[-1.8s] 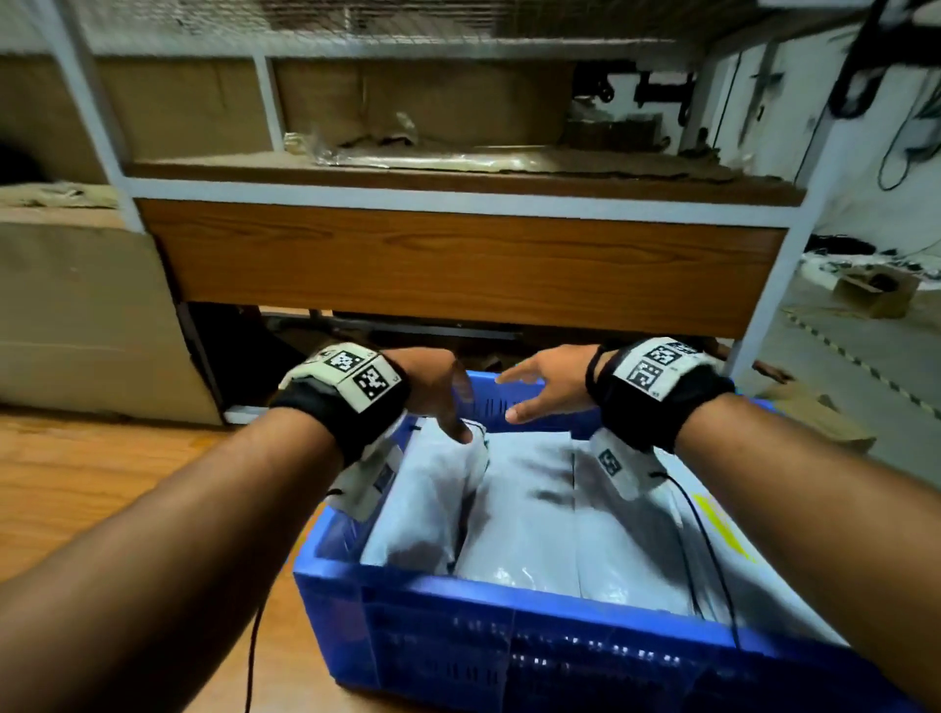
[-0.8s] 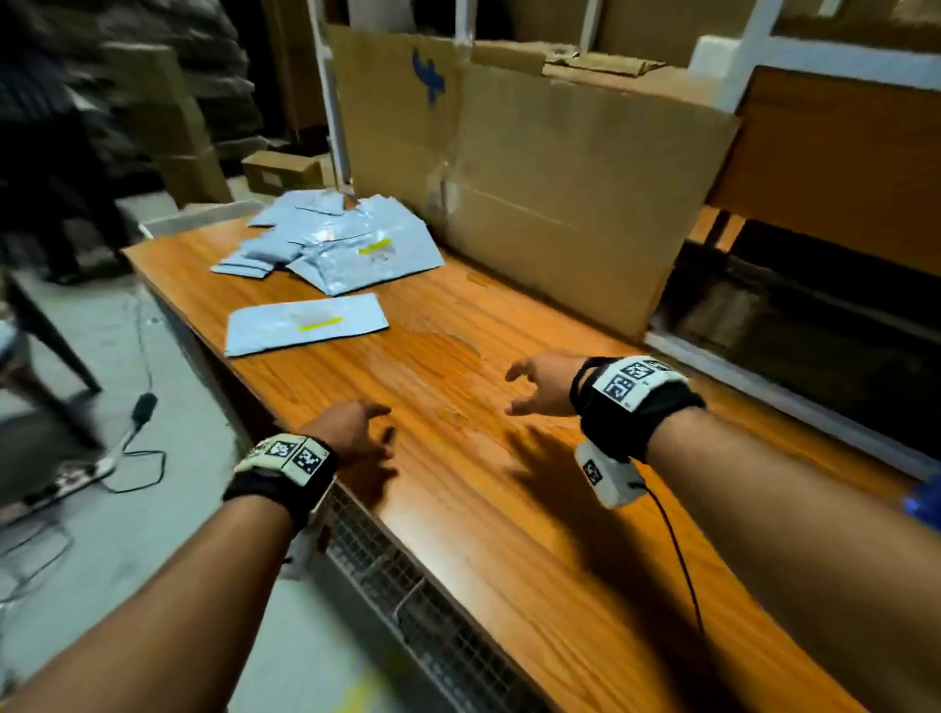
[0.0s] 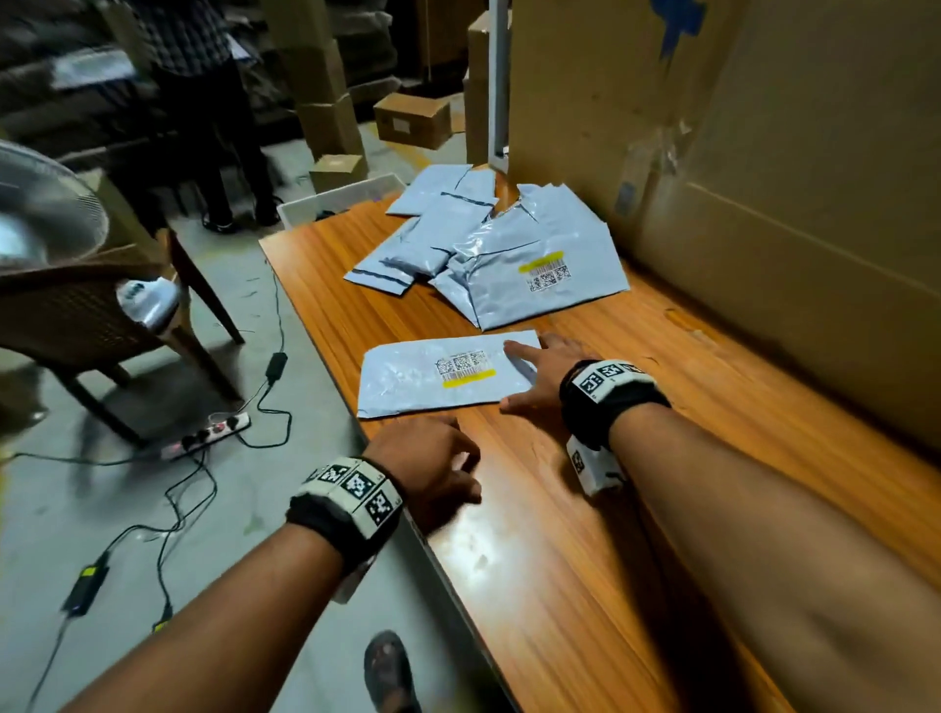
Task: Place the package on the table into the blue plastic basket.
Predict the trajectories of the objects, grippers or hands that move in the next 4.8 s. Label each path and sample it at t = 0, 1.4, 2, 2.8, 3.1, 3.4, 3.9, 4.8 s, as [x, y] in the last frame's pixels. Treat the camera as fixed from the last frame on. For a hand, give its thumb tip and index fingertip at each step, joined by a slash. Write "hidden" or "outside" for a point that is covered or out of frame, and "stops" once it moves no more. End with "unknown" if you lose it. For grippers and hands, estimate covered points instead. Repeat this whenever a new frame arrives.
white mailer with yellow-marked label: [445, 373] [549, 374] [602, 374] [641, 404] [648, 401] [712, 420] outside hidden
white mailer with yellow-marked label: [544, 271] [557, 285] [550, 340] [555, 358] [561, 346] [590, 343] [889, 462] hidden
left hand: [486, 491]/[473, 459] [497, 296]/[506, 284] [540, 348]/[544, 315] [542, 396]/[546, 360] [533, 359]/[543, 358] [578, 351]/[574, 355] [825, 499]/[828, 490] unknown
right hand: [495, 409]/[505, 339] [479, 368]/[516, 350] [570, 358]/[588, 350] [593, 425]/[641, 404] [634, 434]/[647, 410] [689, 439]/[719, 419] outside unknown

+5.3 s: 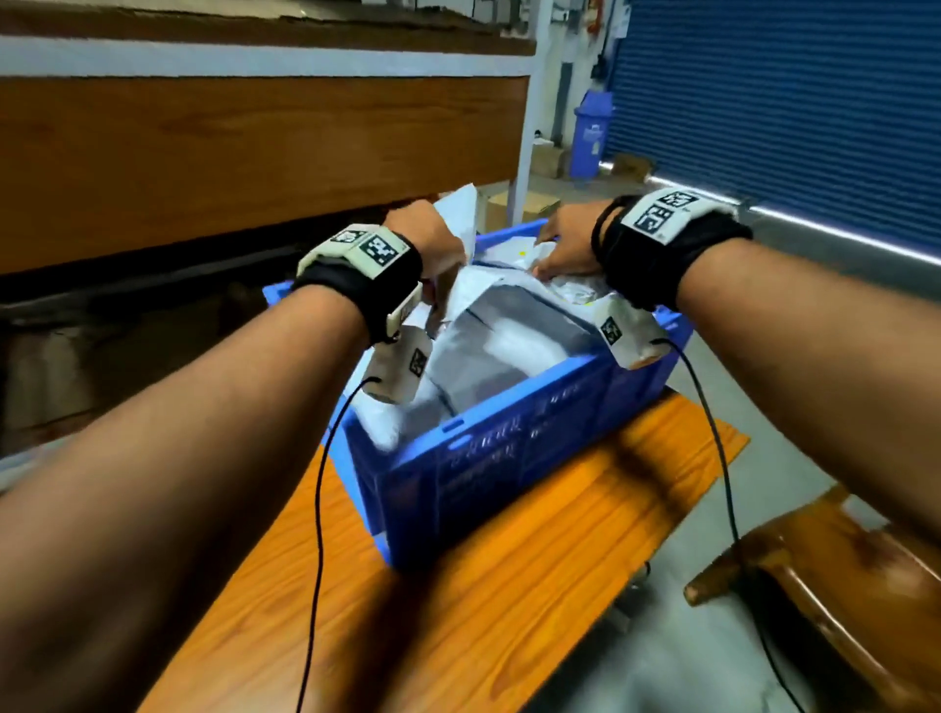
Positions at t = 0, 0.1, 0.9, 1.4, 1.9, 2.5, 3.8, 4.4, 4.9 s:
white mailer with yellow-marked label: [537, 266] [536, 268] [551, 311] [541, 316] [535, 322] [539, 318] hidden hidden hidden
white mailer with yellow-marked label: [457, 235] [460, 248] [471, 337] [472, 349] [461, 350] [474, 343] hidden hidden hidden
left hand: [463, 262]/[446, 263] [457, 282]/[458, 280] [464, 313]/[453, 291] [495, 347]/[460, 317] [482, 387]/[450, 339] [493, 380]/[454, 324] unknown
right hand: [531, 271]/[547, 249] [530, 276]/[546, 261] [565, 303]/[520, 282] [548, 328]/[493, 295] [521, 333]/[466, 301] [541, 322]/[486, 292] outside outside outside

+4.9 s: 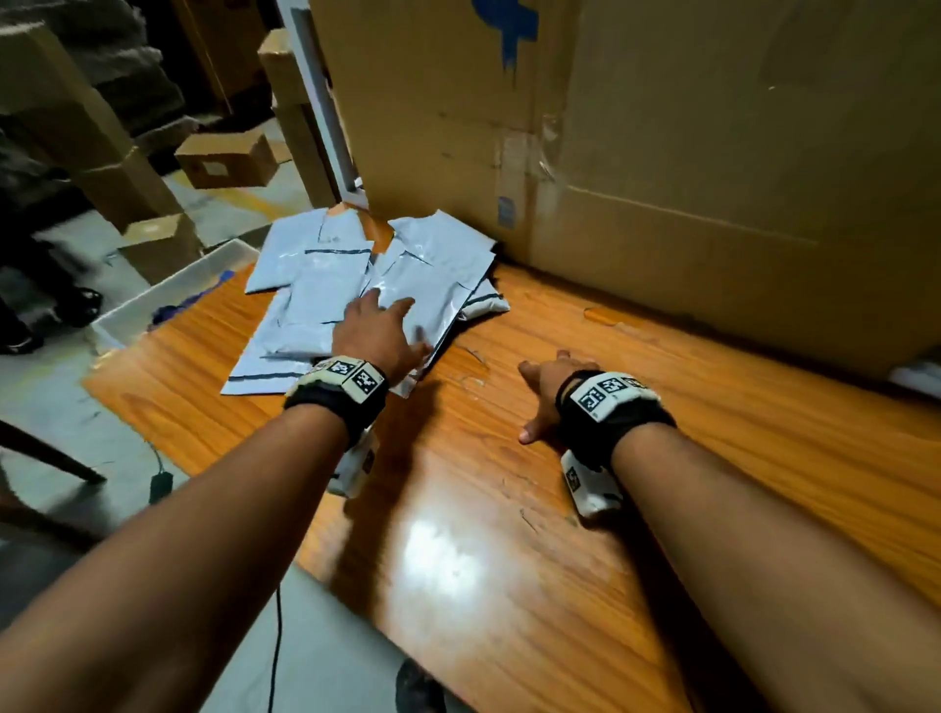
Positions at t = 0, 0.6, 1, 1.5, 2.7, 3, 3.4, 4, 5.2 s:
small plain white mailer: [421, 294] [451, 275] [493, 366] [481, 376] [554, 415] [557, 408] [649, 398] outside hidden
white mailer with black strip: hidden hidden [415, 297] [414, 288] [475, 367] [476, 361] [546, 347] outside hidden
left hand: [427, 341]/[407, 298] [414, 322]/[418, 286] [487, 403]/[460, 386] [407, 382]/[415, 333] [479, 425]/[471, 378] [465, 422]/[472, 399] [525, 404]/[535, 387] outside unknown
right hand: [515, 438]/[524, 365] [525, 438]/[527, 358] [519, 438]/[568, 369] [469, 426]/[482, 385] [517, 444]/[550, 389] [540, 456]/[563, 399] [638, 432]/[654, 390] outside unknown

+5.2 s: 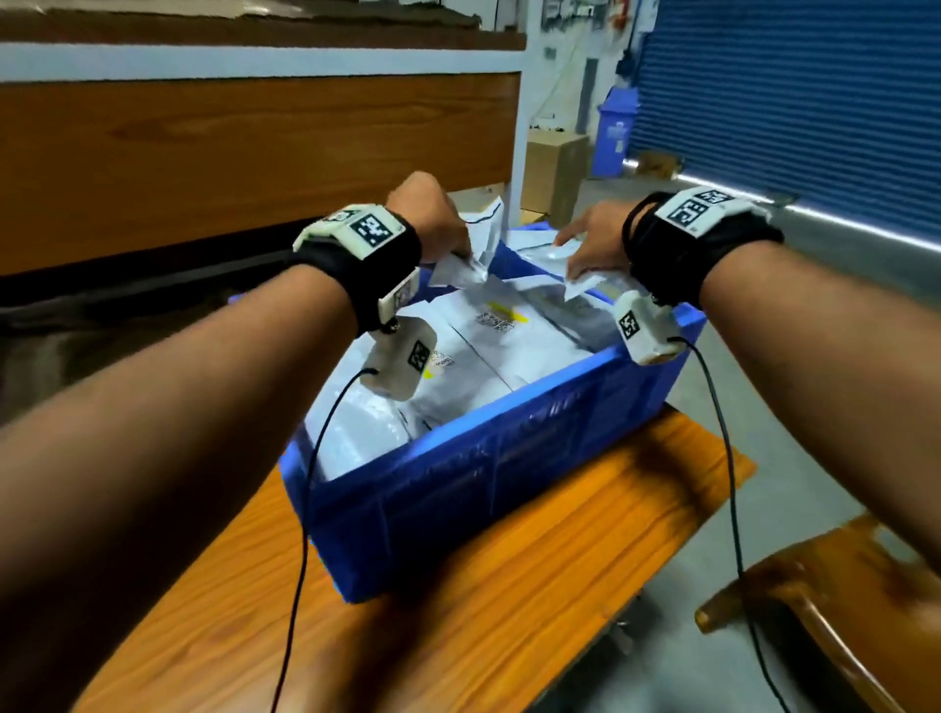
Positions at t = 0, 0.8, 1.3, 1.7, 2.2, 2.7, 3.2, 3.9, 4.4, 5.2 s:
small plain white mailer: [566, 262] [596, 306] [597, 316] [596, 316] [588, 328] [588, 328] hidden hidden hidden hidden
white mailer with black strip: [473, 243] [543, 276] [537, 301] [544, 315] [549, 321] [541, 321] [532, 327] [535, 327] [538, 323] hidden
left hand: [473, 252]/[459, 243] [507, 286]/[511, 291] [555, 326]/[509, 286] [564, 342]/[507, 304] [541, 343]/[495, 310] [512, 341]/[462, 290] [471, 362]/[441, 326] [477, 390]/[447, 349] [411, 281]/[380, 246] outside
right hand: [561, 276]/[556, 244] [591, 261]/[584, 267] [575, 318]/[542, 284] [563, 309]/[539, 282] [540, 318]/[505, 289] [529, 301]/[506, 269] [495, 326]/[467, 294] [517, 334]/[487, 299] [445, 247]/[432, 222] outside

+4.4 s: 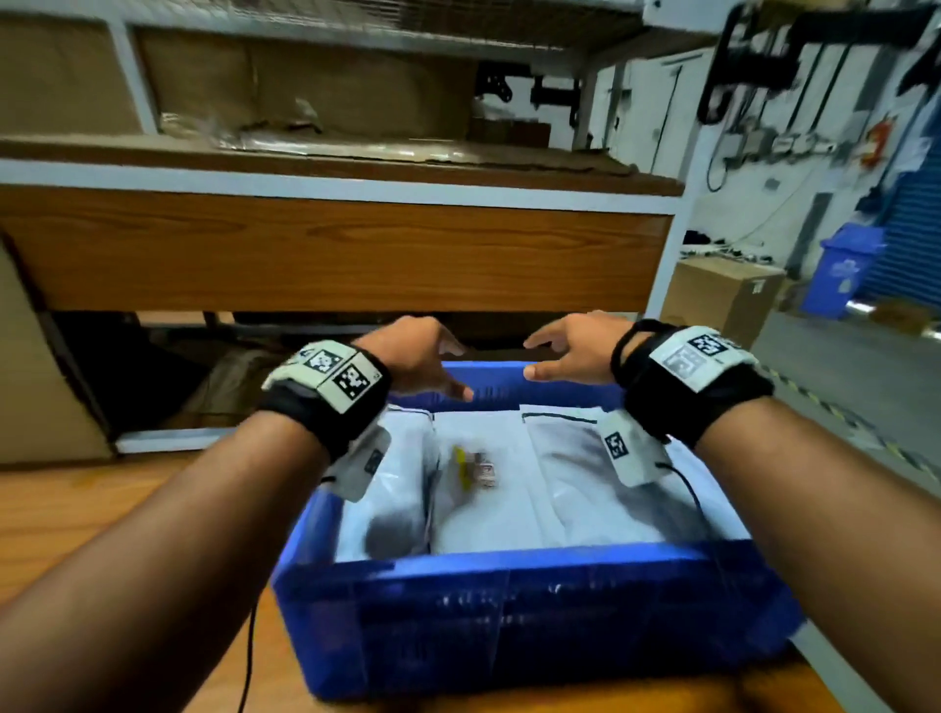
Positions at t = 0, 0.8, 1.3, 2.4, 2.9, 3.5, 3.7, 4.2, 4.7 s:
left hand: [474, 395]/[465, 354] outside unknown
right hand: [518, 371]/[522, 343] outside outside outside outside outside outside outside outside

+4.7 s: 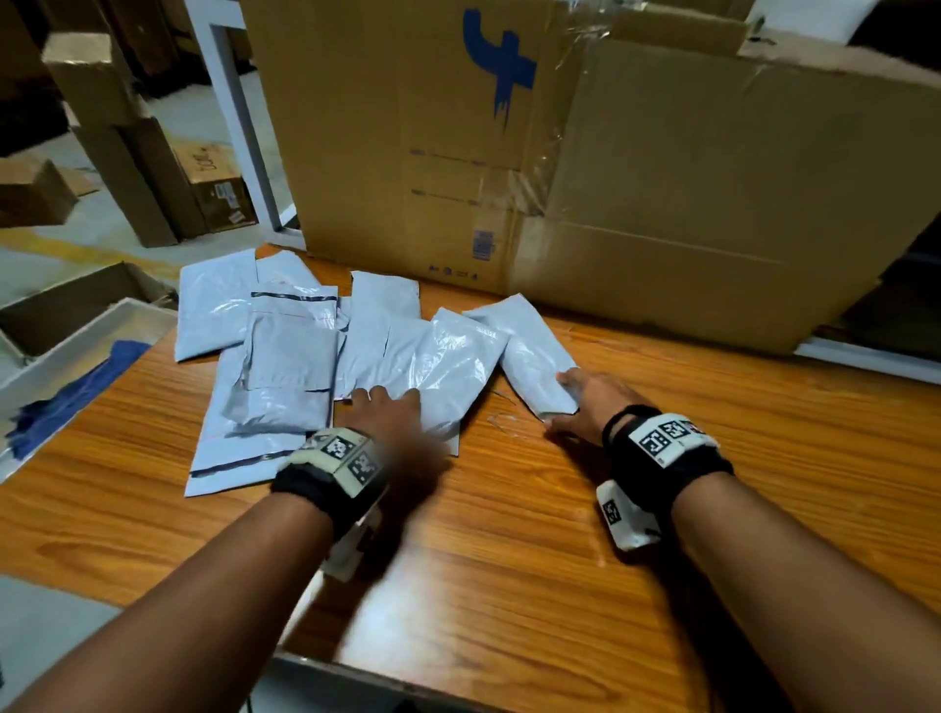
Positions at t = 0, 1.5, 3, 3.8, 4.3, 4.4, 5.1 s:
long glossy white mailer with black strip: [453, 370] [529, 402] outside outside outside outside outside
crumpled white mailer with black strip: [531, 353] [656, 432] outside outside outside outside outside
left hand: [449, 446]/[407, 409] [546, 433]/[536, 380] outside outside unknown
right hand: [541, 421]/[562, 379] [643, 445]/[650, 386] outside outside outside outside outside

